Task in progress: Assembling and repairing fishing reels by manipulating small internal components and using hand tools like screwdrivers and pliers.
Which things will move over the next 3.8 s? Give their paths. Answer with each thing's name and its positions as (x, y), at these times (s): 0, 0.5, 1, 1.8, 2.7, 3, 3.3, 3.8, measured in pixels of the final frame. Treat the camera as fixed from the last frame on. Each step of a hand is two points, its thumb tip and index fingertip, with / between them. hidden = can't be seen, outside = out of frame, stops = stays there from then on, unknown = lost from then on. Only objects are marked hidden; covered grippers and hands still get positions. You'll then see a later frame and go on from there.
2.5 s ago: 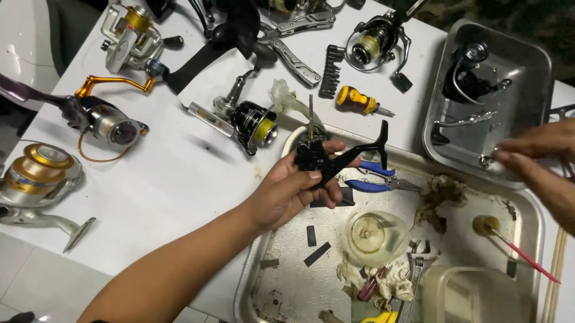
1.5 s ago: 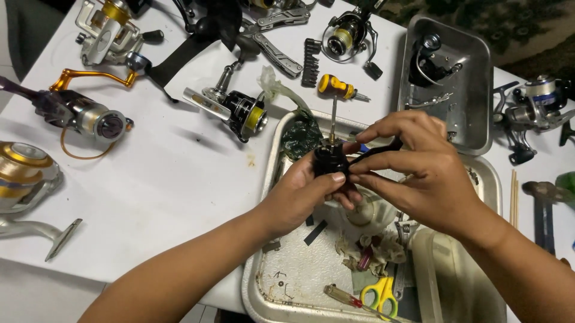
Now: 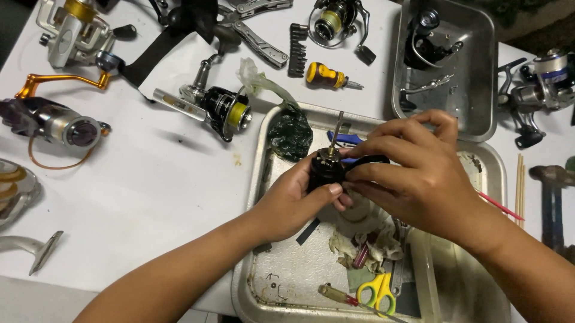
black fishing reel body: (327, 170) (325, 167) (324, 166) (324, 165) (320, 157) (316, 158) (311, 155) (315, 158)
long screwdriver with clear and red handle: (359, 304) (359, 304) (359, 304) (359, 304) (359, 304) (359, 304) (359, 304) (336, 292)
left hand: (338, 187)/(346, 168) (337, 184)/(350, 153) (334, 181)/(349, 151) (334, 179)/(348, 152) (326, 169)/(337, 147) (325, 172)/(335, 146) (321, 170)/(331, 145) (327, 177)/(333, 149)
right hand: (343, 181)/(352, 175) (341, 185)/(349, 177) (344, 181)/(350, 176) (338, 182)/(351, 177) (455, 203)/(449, 187) (386, 266)/(371, 256) (435, 275)/(426, 262) (346, 297)/(355, 302)

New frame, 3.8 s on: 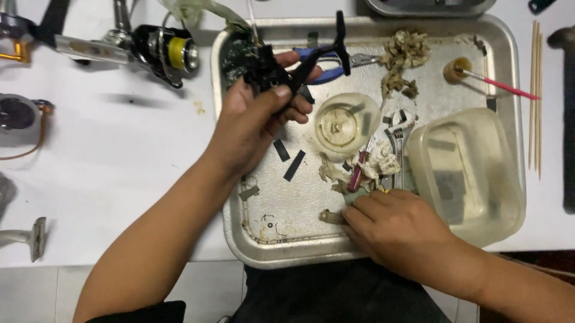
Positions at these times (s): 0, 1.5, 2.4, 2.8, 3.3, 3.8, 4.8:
long screwdriver with clear and red handle: (338, 218) (494, 31) (505, 44) outside (521, 11) (462, 63) (423, 85)
left hand: (291, 92)/(295, 59) (303, 95)/(298, 67) (303, 95)/(298, 67) (304, 94)/(299, 67) (305, 100)/(300, 69) (306, 92)/(303, 71) (302, 87)/(302, 74)
right hand: (346, 219)/(357, 222) (528, 37)/(551, 18) (560, 38)/(573, 32) outside outside (529, 67)/(532, 12) (463, 95)/(472, 66)

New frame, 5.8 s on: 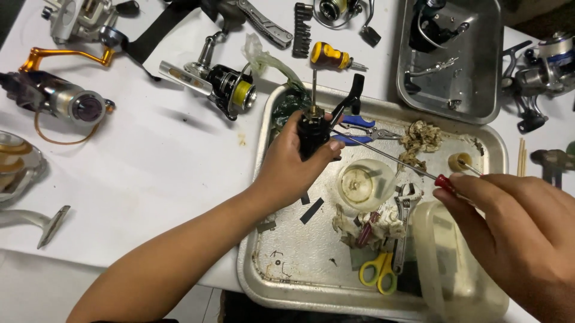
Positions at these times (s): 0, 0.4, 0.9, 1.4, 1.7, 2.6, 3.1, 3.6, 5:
black fishing reel body: (314, 132) (317, 136) (317, 147) (318, 153) (317, 152) (429, 111) (431, 118) (427, 124) (423, 137)
long screwdriver with clear and red handle: (433, 178) (425, 190) (422, 196) (423, 200) (426, 196) (523, 158) (497, 175) (483, 183) (480, 203)
left hand: (340, 141)/(315, 110) (338, 150)/(329, 124) (340, 160)/(331, 100) (343, 164)/(339, 110) (342, 164)/(337, 111) (454, 128)/(462, 66) (460, 135)/(452, 85) (445, 144)/(458, 91) (444, 158)/(450, 104)
right hand: (438, 191)/(455, 175) (432, 205)/(438, 186) (429, 210)/(431, 187) (430, 207)/(444, 198) (426, 212)/(447, 186) (528, 166)/(545, 160) (500, 190)/(513, 171) (483, 194)/(499, 179) (482, 219)/(488, 199)

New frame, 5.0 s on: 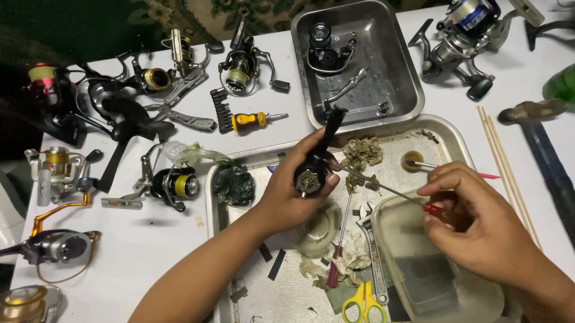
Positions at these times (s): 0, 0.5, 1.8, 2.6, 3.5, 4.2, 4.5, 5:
long screwdriver with clear and red handle: (418, 203) (421, 185) (413, 192) (388, 184) (386, 186) (377, 174) stops
left hand: (338, 183)/(327, 131) (331, 174)/(316, 122) (330, 178)/(321, 126) (334, 178)/(320, 123) (333, 180)/(321, 125) (330, 176)/(316, 123) (327, 173)/(311, 121) (330, 179)/(312, 125)
right hand: (428, 218)/(422, 197) (431, 186)/(438, 183) (423, 204)/(424, 187) (411, 201)/(398, 186) (404, 202)/(390, 182) (405, 182)/(383, 171) (401, 192)/(390, 177) (401, 195)/(380, 174)

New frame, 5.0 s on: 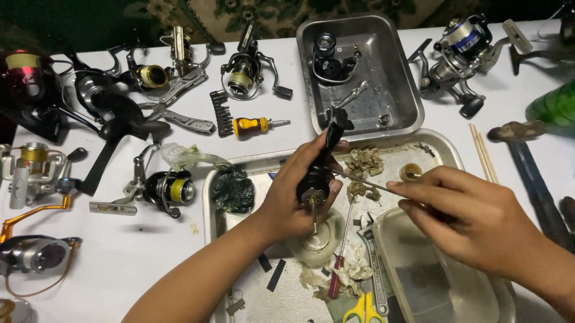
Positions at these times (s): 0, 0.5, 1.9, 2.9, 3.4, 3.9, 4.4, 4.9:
black fishing reel body: (315, 183) (321, 185) (266, 132) (275, 135) (281, 134) (285, 138) (288, 139) (287, 142)
long screwdriver with clear and red handle: (386, 189) (393, 194) (370, 76) (415, 72) (312, 145) (316, 147) (317, 151) (317, 137)
left hand: (340, 190)/(327, 135) (341, 205)/(335, 140) (279, 132)/(274, 101) (259, 127)/(283, 99) (285, 143)/(289, 106) (292, 149)/(291, 105) (298, 155)/(292, 110) (297, 155)/(297, 107)
right hand: (409, 208)/(390, 186) (402, 207)/(385, 189) (384, 90)/(391, 94) (381, 97)/(379, 92) (304, 153)/(294, 124) (305, 147)/(297, 118) (307, 147)/(290, 110) (310, 147)/(288, 106)

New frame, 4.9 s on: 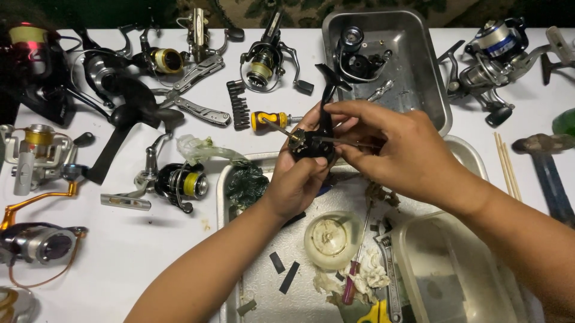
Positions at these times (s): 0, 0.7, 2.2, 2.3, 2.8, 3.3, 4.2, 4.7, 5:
long screwdriver with clear and red handle: (352, 142) (361, 135) (357, 155) (358, 157) (360, 166) (355, 165) (362, 170) (361, 173) (359, 169)
right hand: (342, 152)/(325, 107) (339, 150)/(334, 116) (336, 153)/(337, 118) (337, 152)/(337, 119) (342, 151)/(335, 124) (338, 153)/(337, 119) (340, 155)/(343, 126) (337, 159)/(335, 135) (339, 153)/(338, 122)

